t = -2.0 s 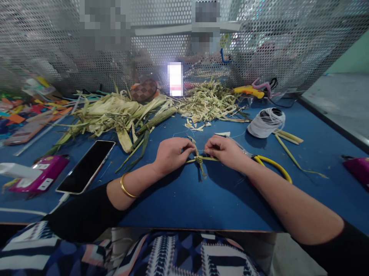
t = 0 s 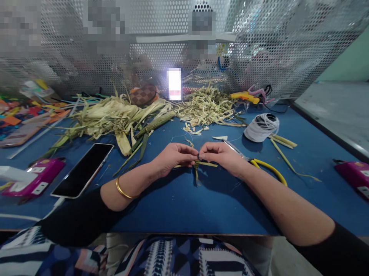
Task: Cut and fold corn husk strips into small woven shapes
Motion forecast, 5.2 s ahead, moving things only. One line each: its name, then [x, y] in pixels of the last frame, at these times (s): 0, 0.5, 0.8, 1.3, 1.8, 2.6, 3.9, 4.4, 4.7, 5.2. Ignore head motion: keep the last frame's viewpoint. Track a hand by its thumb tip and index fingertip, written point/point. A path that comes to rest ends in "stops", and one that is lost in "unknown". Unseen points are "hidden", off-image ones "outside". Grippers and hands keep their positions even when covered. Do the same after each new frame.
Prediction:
woven corn husk shape: [195, 163] [196, 164] [196, 163] [197, 164] [195, 164] [188, 162] [195, 158] [189, 157] [192, 160] [191, 163]
left hand: [199, 159]/[198, 156] [199, 155]/[197, 157] [199, 155]/[196, 155] [198, 160]/[196, 159] [188, 155]/[194, 155] [186, 152]/[188, 155] [188, 146]/[187, 149] [186, 147]/[185, 150] [190, 144]/[188, 148] [192, 150]/[188, 153]
right hand: [199, 156]/[201, 158] [201, 155]/[197, 153] [198, 156]/[202, 160] [203, 152]/[193, 140] [202, 156]/[191, 146] [201, 159]/[189, 150] [201, 152]/[203, 156] [198, 158]/[203, 164] stops

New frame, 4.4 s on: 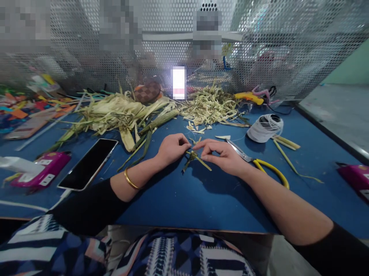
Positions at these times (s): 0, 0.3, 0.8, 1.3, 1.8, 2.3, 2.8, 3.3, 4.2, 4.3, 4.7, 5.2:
woven corn husk shape: [192, 155] [195, 157] [195, 160] [202, 148] [193, 148] [200, 160] [196, 156] [193, 154] [184, 148] [183, 146] [187, 138] [186, 126]
red and yellow scissors: [253, 161] [253, 161] [253, 161] [253, 161] [253, 161] [253, 161] [253, 161] [253, 161] [253, 161] [250, 162] [251, 159] [213, 115]
left hand: [189, 145]/[188, 147] [194, 142]/[191, 146] [196, 147]/[192, 150] [194, 141]/[194, 150] [197, 149]/[197, 151] [205, 162]/[203, 167] [201, 157]/[199, 160] [199, 154]/[194, 161] [193, 147]/[189, 152] [192, 145]/[188, 150] [194, 136]/[191, 140] [192, 122]/[191, 124]
right hand: [201, 156]/[206, 162] [201, 153]/[205, 158] [200, 155]/[205, 160] [213, 141]/[213, 148] [223, 131]/[222, 132] [200, 153]/[203, 157] [208, 142]/[209, 147] [197, 160]/[192, 153] [238, 149]/[240, 148] [253, 167]/[254, 162] [265, 172]/[254, 158] [214, 121]/[206, 123]

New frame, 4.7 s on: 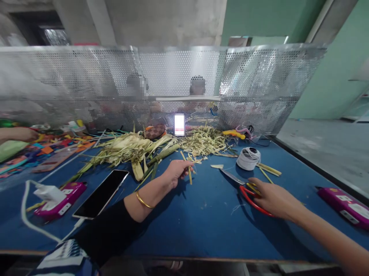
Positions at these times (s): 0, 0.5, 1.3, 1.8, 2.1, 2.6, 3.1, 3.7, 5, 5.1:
woven corn husk shape: [189, 166] [188, 157] [188, 154] [192, 156] [193, 156] [193, 156] [193, 155] [191, 156] [194, 157] [195, 156]
red and yellow scissors: [244, 185] [206, 149] [208, 159] [207, 160] [207, 160] [206, 160] [205, 160] [205, 163] [206, 163] [207, 161]
left hand: [194, 165]/[192, 169] [192, 154]/[191, 156] [187, 149]/[189, 151] [192, 153]/[195, 154] [192, 153]/[195, 154] [192, 153]/[194, 154] [192, 153]/[194, 153] [193, 153]/[195, 156] [196, 154]/[198, 156] [196, 151]/[198, 154]
right hand: [257, 196]/[247, 184] [207, 153]/[202, 155] [208, 160]/[208, 170] [204, 163]/[207, 171] [203, 163]/[207, 171] [199, 163]/[207, 172] [198, 163]/[206, 173] [199, 169]/[204, 174] [200, 166]/[205, 174] [203, 161]/[206, 171]

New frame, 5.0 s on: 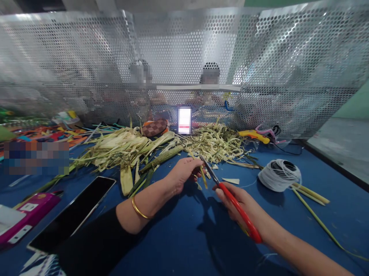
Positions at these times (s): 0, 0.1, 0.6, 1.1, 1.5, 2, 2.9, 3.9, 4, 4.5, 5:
woven corn husk shape: [201, 169] [202, 168] [201, 160] [198, 154] [198, 152] [197, 154] [201, 165] [201, 164] [201, 164] [201, 166] [203, 161]
red and yellow scissors: [220, 186] [222, 183] [233, 173] [230, 176] [229, 175] [230, 176] [224, 181] [226, 183] [226, 184] [225, 183] [233, 173]
left hand: [204, 165]/[206, 168] [205, 162]/[206, 166] [206, 157]/[203, 157] [200, 151]/[196, 151] [201, 151]/[200, 152] [200, 152]/[196, 149] [203, 163]/[207, 166] [203, 164]/[206, 167] [204, 163]/[206, 167] [204, 163]/[204, 167] [206, 156]/[205, 160]
right hand: [210, 189]/[216, 197] [214, 184]/[218, 194] [231, 177]/[222, 172] [222, 184]/[220, 177] [223, 183]/[219, 177] [222, 184]/[217, 178] [220, 189]/[213, 187] [219, 193]/[216, 188] [218, 192]/[216, 191] [216, 192]/[222, 198] [225, 181]/[221, 174]

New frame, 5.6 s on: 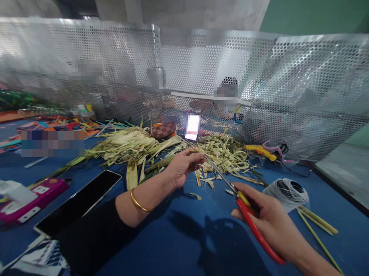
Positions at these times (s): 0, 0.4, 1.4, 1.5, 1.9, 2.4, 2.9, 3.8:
woven corn husk shape: [201, 156] [200, 156] [207, 161] [207, 161] [206, 161] [206, 161] [205, 160] [206, 164]
red and yellow scissors: [238, 195] [237, 192] [236, 193] [236, 193] [234, 193] [235, 193] [243, 185] [240, 188]
left hand: [204, 156]/[199, 152] [204, 153]/[199, 153] [209, 162]/[204, 159] [209, 162]/[204, 160] [209, 160]/[203, 159] [209, 161]/[204, 159] [202, 155]/[207, 157] [207, 160]/[205, 160]
right hand: [229, 208]/[226, 189] [231, 205]/[229, 185] [229, 202]/[228, 185] [229, 202]/[227, 186] [227, 200]/[225, 191] [229, 199]/[226, 189] [233, 194]/[231, 182] [231, 193]/[234, 190]

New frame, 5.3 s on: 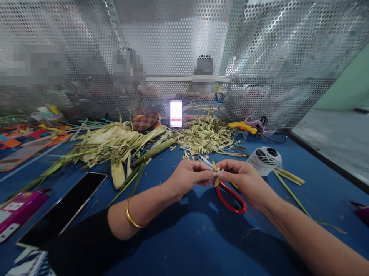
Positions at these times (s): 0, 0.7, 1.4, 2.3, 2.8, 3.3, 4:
woven corn husk shape: [216, 174] [213, 164] [215, 169] [217, 166] [210, 162] [211, 168] [209, 168]
left hand: [218, 174]/[213, 178] [214, 162]/[214, 171] [220, 176]/[216, 178] [220, 168]/[219, 177] [212, 161]/[210, 163] [217, 164]/[210, 171] [214, 160]/[209, 171]
right hand: [214, 174]/[214, 172] [222, 166]/[216, 153] [215, 169]/[215, 170] [219, 165]/[218, 168] [220, 159]/[217, 163] [207, 174]/[212, 187] [206, 174]/[213, 187]

